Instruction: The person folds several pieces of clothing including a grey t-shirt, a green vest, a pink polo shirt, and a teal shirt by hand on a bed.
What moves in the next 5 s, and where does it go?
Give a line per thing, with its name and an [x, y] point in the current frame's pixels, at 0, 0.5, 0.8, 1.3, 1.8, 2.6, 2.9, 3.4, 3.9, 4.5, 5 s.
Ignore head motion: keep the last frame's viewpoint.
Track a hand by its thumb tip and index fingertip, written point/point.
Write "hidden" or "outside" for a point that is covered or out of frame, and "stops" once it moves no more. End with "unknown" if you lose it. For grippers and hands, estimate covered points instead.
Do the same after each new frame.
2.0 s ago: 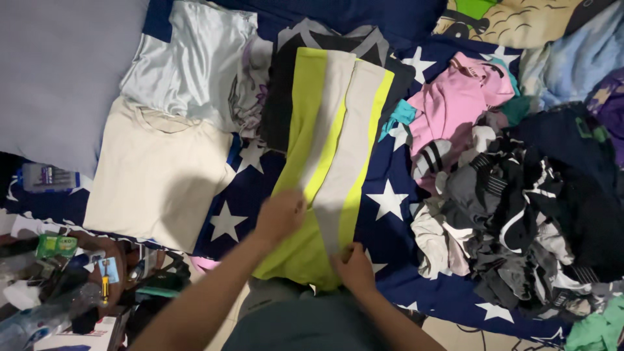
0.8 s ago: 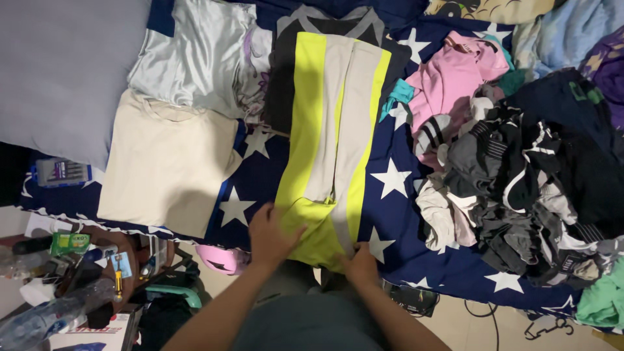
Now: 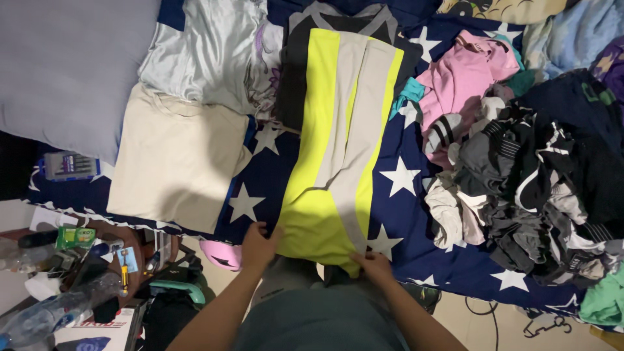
neon green vest with grey panels: [336, 151] [339, 156] [339, 154] [337, 80] [348, 83] [336, 75] [296, 23] [112, 61] [160, 158] [147, 148] [147, 148]
left hand: [281, 230]/[263, 226] [289, 236]/[284, 234] [283, 202]/[286, 198] [285, 33]/[275, 39] [317, 136]/[301, 145] [294, 111]/[302, 113] outside [11, 68]/[31, 59] [125, 206]/[99, 207] [192, 181]/[169, 161] [295, 185]/[296, 158]
right hand: [352, 255]/[358, 259] [364, 248]/[363, 247] [389, 214]/[388, 204] [437, 43]/[419, 53] [368, 130]/[382, 134] [369, 91]/[361, 87] outside [148, 106]/[155, 93] [280, 189]/[286, 178] [390, 226]/[398, 219] [510, 213]/[528, 208]

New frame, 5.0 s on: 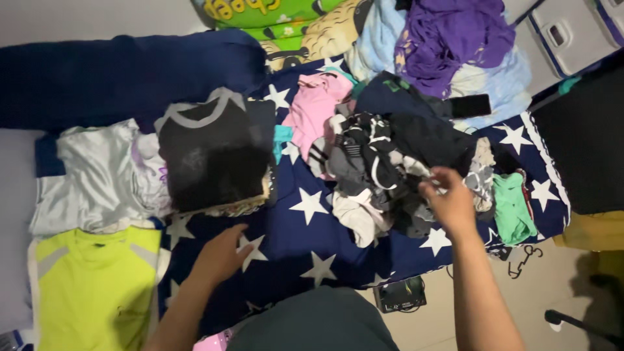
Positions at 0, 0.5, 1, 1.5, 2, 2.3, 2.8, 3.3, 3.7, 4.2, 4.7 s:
pink long-sleeved polo shirt: [315, 109] [315, 109] [315, 109] [315, 109] [321, 94] [326, 92] [355, 23] [299, 196] [295, 227] [266, 241] [275, 244]
dark navy garment with green label: [392, 98] [395, 92] [405, 99] [410, 104] stops
left hand: [251, 249]/[243, 226] [286, 256]/[275, 232] [297, 241]/[285, 221] [306, 237]/[293, 218] [279, 273]/[261, 258] [274, 282]/[255, 266] [285, 249]/[268, 231] [327, 277]/[269, 226] [303, 272]/[279, 241] [245, 264]/[256, 261] [257, 271]/[259, 292]
right hand: [422, 184]/[432, 173] [415, 109]/[423, 98] [409, 111]/[418, 107] [369, 86]/[373, 72] [311, 126]/[328, 109] [323, 101]/[338, 92] [373, 18]/outside [318, 172]/[312, 162] [304, 217]/[304, 209] [292, 258]/[304, 239] [296, 252]/[302, 253]

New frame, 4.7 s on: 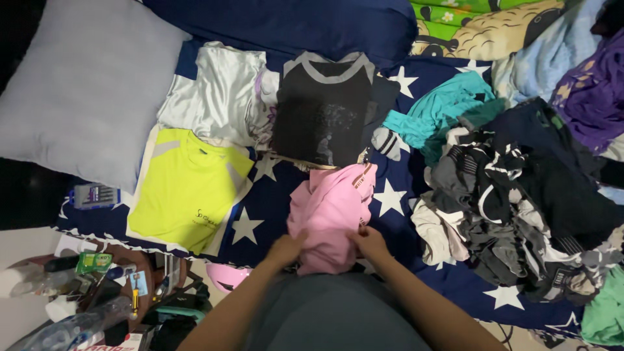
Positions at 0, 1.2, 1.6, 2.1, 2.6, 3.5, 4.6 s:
pink long-sleeved polo shirt: [331, 216] [329, 227] [331, 230] [344, 228] [361, 230] [387, 219] [439, 123]
left hand: [307, 232]/[299, 251] [294, 248]/[289, 234] [343, 201]/[343, 199] [333, 189]/[331, 178] [345, 197]/[341, 188] [350, 208]/[355, 192] outside
right hand: [348, 233]/[352, 237] [382, 236]/[378, 231] [370, 236]/[374, 205] [386, 211]/[384, 209] [413, 194]/[402, 195] [475, 173]/[462, 170] outside

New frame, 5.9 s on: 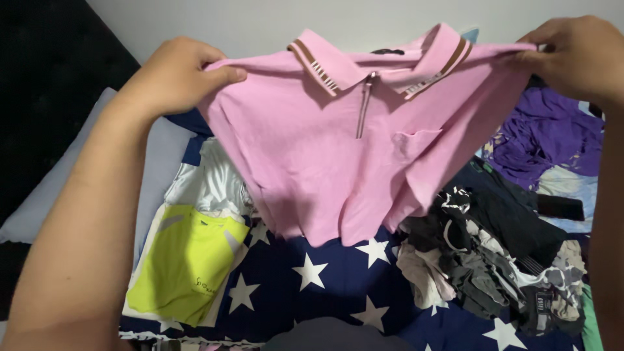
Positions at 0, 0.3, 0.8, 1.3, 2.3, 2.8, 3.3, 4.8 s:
pink long-sleeved polo shirt: [346, 141] [348, 145] [354, 83] [319, 205] [321, 227] [328, 231] [313, 215] [310, 207]
left hand: [242, 78]/[227, 81] [244, 111]/[228, 108] [184, 11]/[182, 21] [214, 276]/[215, 255] [214, 239]/[195, 231] [215, 218]/[214, 225] [242, 221]/[235, 218] [186, 171]/[160, 146]
right hand: [507, 58]/[510, 57] [517, 47]/[512, 64] [509, 61]/[512, 60] [403, 296]/[402, 283] [385, 280]/[400, 281] [401, 292]/[416, 290] [250, 270]/[259, 249] [232, 248]/[241, 248]

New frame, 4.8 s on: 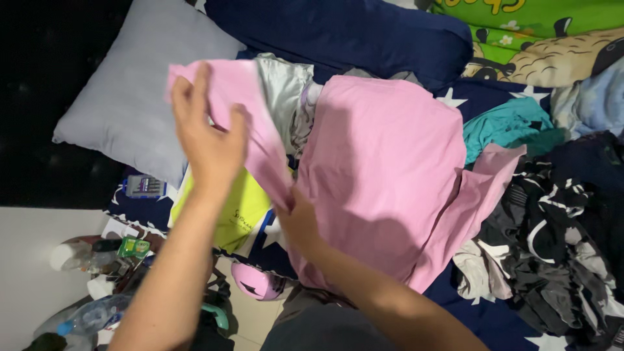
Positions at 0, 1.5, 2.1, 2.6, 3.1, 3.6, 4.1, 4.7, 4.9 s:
pink long-sleeved polo shirt: [375, 180] [388, 175] [385, 185] [383, 194] [391, 192] [387, 196] [395, 194] [396, 206] [401, 205]
left hand: [234, 109]/[204, 70] [441, 248]/[470, 225] [445, 310]/[471, 308] [318, 159]/[304, 163] [318, 144]/[315, 150] [326, 115]/[325, 115] [373, 80]/[377, 74] [406, 184]/[407, 171] [376, 271]/[380, 259]
right hand: [274, 200]/[284, 200] [460, 249]/[441, 235] [477, 270]/[467, 260] [445, 345]/[451, 309] [513, 345]/[481, 318] [561, 333]/[549, 330] outside outside/[554, 347] outside/[571, 325]

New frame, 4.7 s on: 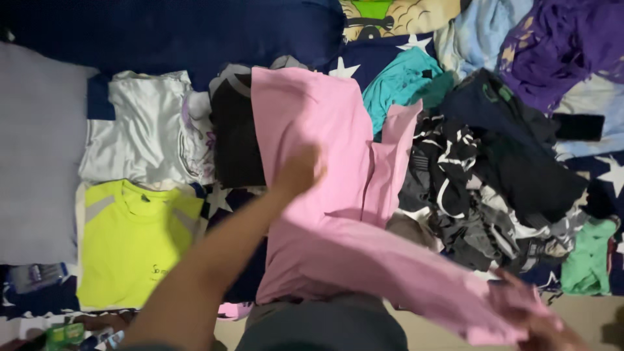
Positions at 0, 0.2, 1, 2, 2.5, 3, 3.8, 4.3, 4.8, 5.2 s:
pink long-sleeved polo shirt: [322, 190] [321, 194] [320, 209] [310, 229] [310, 204] [312, 170] [325, 173] [325, 172] [322, 182] [325, 193]
left hand: [323, 167]/[319, 152] [320, 265]/[320, 253] [291, 308]/[295, 283] [370, 332]/[344, 273] [315, 270]/[312, 267] [303, 269]/[298, 267] [290, 280]/[285, 275] [289, 296]/[285, 286] [284, 306]/[274, 305] [290, 292]/[286, 284]
right hand: [509, 294]/[490, 275] [517, 286]/[495, 257] [584, 295]/[550, 273] [433, 294]/[424, 256] [341, 168]/[333, 150] [284, 47]/[295, 40] [327, 142]/[339, 132] [329, 225]/[340, 221] [351, 232]/[358, 220] [401, 178]/[431, 161]

